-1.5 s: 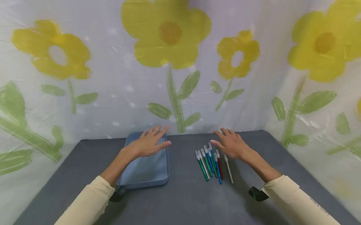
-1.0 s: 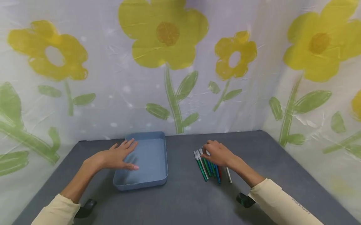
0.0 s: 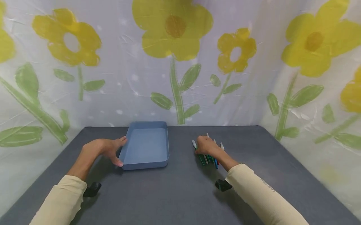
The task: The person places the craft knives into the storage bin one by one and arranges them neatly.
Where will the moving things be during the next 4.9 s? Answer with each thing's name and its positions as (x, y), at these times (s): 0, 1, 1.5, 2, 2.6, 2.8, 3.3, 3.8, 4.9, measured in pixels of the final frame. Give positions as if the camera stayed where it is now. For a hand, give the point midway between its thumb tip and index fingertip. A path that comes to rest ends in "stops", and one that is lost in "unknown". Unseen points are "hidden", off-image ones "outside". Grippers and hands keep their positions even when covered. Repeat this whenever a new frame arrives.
green craft knife: (198, 153) (161, 142) (130, 154) stops
silver craft knife: (205, 157) (205, 157) (205, 157) (205, 157) (205, 157) (205, 157) (205, 157) (202, 152) (168, 140)
right hand: (195, 151) (159, 142) (128, 150) (126, 154) (138, 148) (162, 140) (202, 146) (198, 148) (168, 141)

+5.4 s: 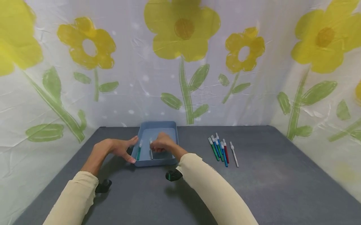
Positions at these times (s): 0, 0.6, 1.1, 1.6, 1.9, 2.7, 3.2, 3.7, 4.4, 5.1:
silver craft knife: (151, 149) (141, 151) stops
green craft knife: (214, 149) (214, 149) (214, 149) (214, 149) (214, 149) (212, 149) (192, 142) (157, 147) (143, 152) (144, 151)
right hand: (150, 149) (139, 151) (154, 144) (193, 140) (208, 145) (209, 149) (192, 141) (155, 146) (143, 151) (161, 147)

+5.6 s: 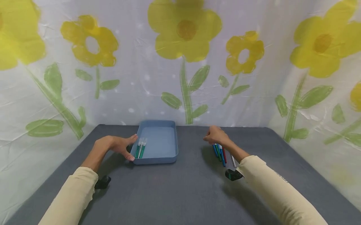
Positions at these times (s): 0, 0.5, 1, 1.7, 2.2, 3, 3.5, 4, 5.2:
blue craft knife: (215, 148) (215, 146) (214, 146) (188, 139) (157, 143) (145, 150) stops
right hand: (202, 141) (211, 145) (209, 147) (186, 141) (157, 144) (143, 150) (148, 146) (191, 141) (211, 150)

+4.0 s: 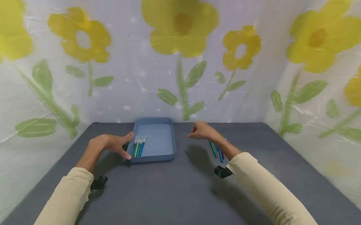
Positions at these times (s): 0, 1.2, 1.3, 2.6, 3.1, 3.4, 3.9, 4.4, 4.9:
green craft knife: (213, 148) (212, 145) (212, 146) (147, 145) stops
right hand: (188, 138) (208, 146) (208, 146) (146, 144) (146, 147) (150, 147) (183, 138) (214, 138) (213, 139)

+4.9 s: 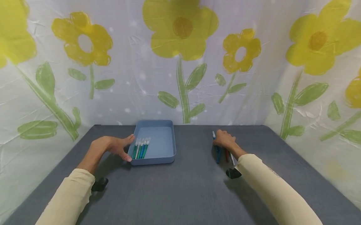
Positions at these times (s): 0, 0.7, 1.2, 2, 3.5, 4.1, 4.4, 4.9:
blue craft knife: (215, 141) (192, 135) (160, 144) (148, 149) stops
blue craft knife: (219, 154) (219, 154) (219, 154) (219, 154) (219, 154) (220, 153) (207, 148) (169, 143)
right hand: (214, 141) (193, 135) (161, 143) (144, 154) (220, 143) (217, 147) (205, 143) (169, 141)

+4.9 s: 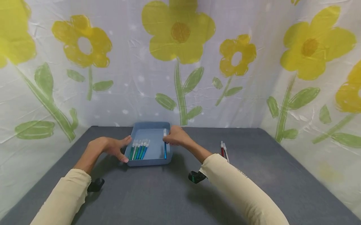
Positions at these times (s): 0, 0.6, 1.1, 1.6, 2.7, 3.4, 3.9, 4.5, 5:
blue craft knife: (165, 144) (150, 149) (147, 151) stops
red craft knife: (222, 151) (222, 151) (222, 151) (222, 151) (223, 154) (218, 150) (188, 145) (156, 149) (150, 151)
right hand: (165, 142) (151, 146) (147, 150) (159, 143) (219, 150) (217, 148) (188, 144) (156, 145) (149, 149)

